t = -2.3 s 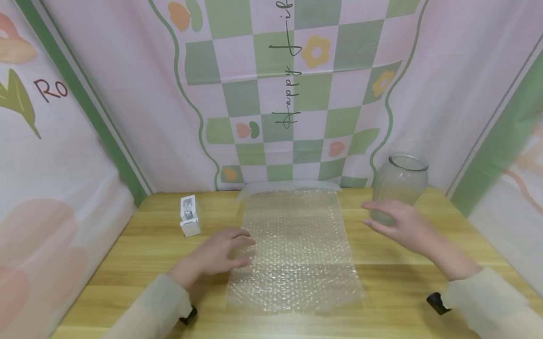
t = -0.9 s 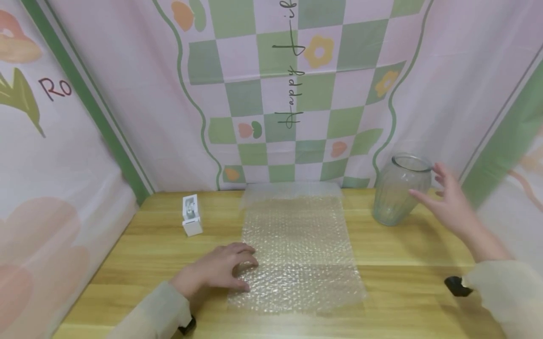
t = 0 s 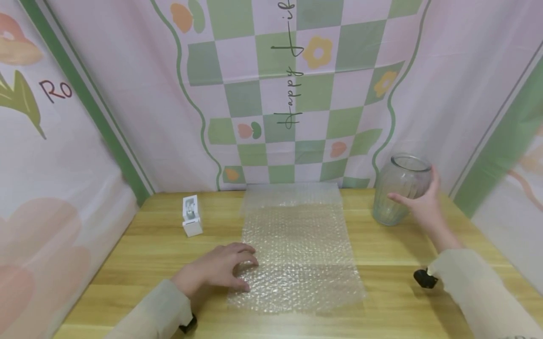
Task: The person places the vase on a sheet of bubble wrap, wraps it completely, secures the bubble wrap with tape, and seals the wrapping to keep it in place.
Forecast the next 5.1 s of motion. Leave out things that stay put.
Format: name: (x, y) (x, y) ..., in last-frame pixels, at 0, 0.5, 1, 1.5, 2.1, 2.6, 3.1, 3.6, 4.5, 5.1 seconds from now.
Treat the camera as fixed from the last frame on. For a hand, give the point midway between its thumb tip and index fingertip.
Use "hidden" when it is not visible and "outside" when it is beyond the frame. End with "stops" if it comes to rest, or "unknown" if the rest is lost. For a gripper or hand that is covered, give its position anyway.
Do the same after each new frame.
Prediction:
clear ribbed glass vase: (400, 190) (401, 190) (399, 191) (396, 192) (396, 194) (389, 199) (375, 207) (362, 216) (336, 230) (318, 242)
right hand: (424, 179) (422, 181) (420, 180) (418, 180) (418, 179) (411, 184) (393, 194) (379, 204) (346, 223) (327, 241)

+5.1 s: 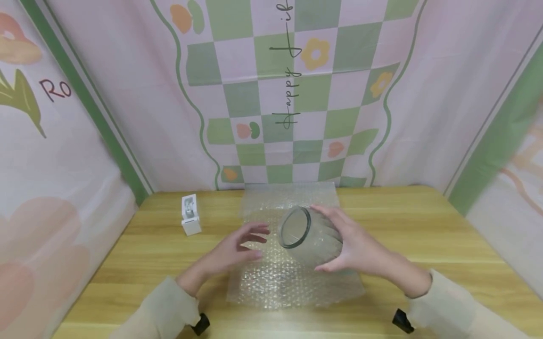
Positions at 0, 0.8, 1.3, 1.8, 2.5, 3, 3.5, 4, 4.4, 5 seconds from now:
clear ribbed glass vase: (316, 239) (298, 250) (293, 251) (293, 251) (295, 252) (294, 260) (293, 263) stops
left hand: (277, 239) (292, 238) (292, 241) (286, 241) (281, 241) (280, 250) (283, 253) (283, 255) (284, 255) (304, 258)
right hand: (325, 238) (305, 250) (297, 252) (310, 250) (329, 254) (327, 259) stops

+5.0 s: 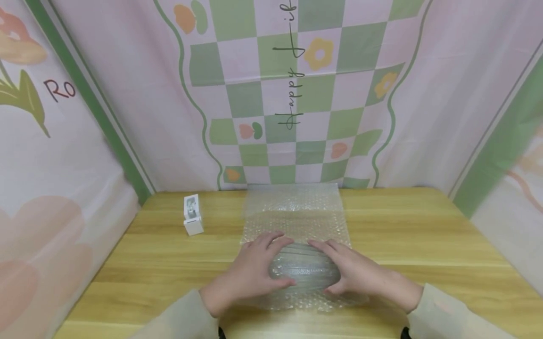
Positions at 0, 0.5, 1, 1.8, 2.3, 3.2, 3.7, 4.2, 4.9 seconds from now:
left hand: (306, 260) (308, 261) (307, 259) (307, 257) (310, 264) (300, 270) (303, 275) stops
right hand: (328, 265) (329, 267) (337, 281) (333, 272) (332, 268) (328, 263) (328, 262) (327, 264) (327, 269)

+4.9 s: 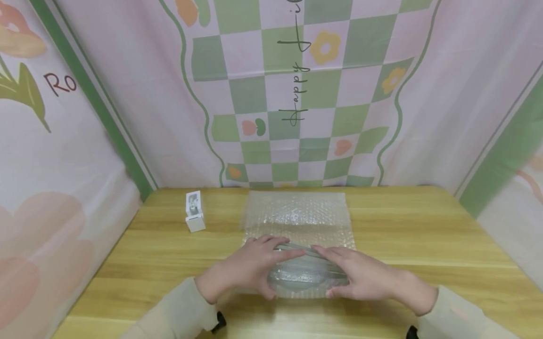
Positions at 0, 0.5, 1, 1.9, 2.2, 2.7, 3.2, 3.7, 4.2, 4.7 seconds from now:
clear ribbed glass vase: (300, 269) (300, 267) (300, 263) (302, 258) (302, 258) (302, 258) (302, 263) stops
left hand: (302, 275) (302, 269) (302, 270) (309, 271) stops
right hand: (330, 268) (329, 264) (330, 260) (329, 251) (330, 249) (333, 245) (334, 237) (335, 214) (339, 213) (340, 224)

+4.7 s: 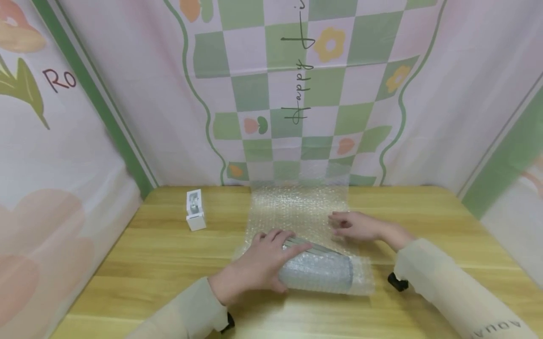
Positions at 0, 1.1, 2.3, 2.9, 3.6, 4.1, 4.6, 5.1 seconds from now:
clear ribbed glass vase: (305, 264) (305, 261) (303, 257) (303, 252) (303, 249) stops
sheet of bubble wrap: (302, 239) (302, 238) (301, 234) (304, 232) stops
left hand: (312, 269) (312, 263) (311, 254) (306, 256) (302, 252) stops
right hand: (343, 224) (341, 242) (324, 259) (323, 254) (323, 248) (321, 245) (323, 245) (325, 240)

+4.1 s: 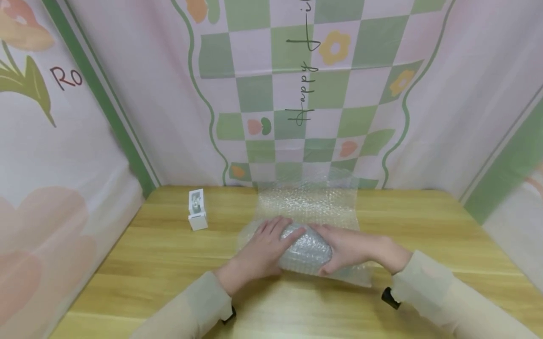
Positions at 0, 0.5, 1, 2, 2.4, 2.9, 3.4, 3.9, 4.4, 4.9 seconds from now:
clear ribbed glass vase: (305, 250) (306, 250) (307, 249) (306, 245) (306, 242) (305, 240) (305, 239) (305, 241) (305, 244) (305, 248)
left hand: (305, 251) (307, 253) (307, 251) (309, 246) (304, 241) (304, 243) (304, 236) (303, 240) (302, 243) (303, 247)
right hand: (323, 247) (325, 246) (327, 241) (327, 247) (326, 244) (327, 240) (328, 237) (328, 239) (328, 243) (326, 249)

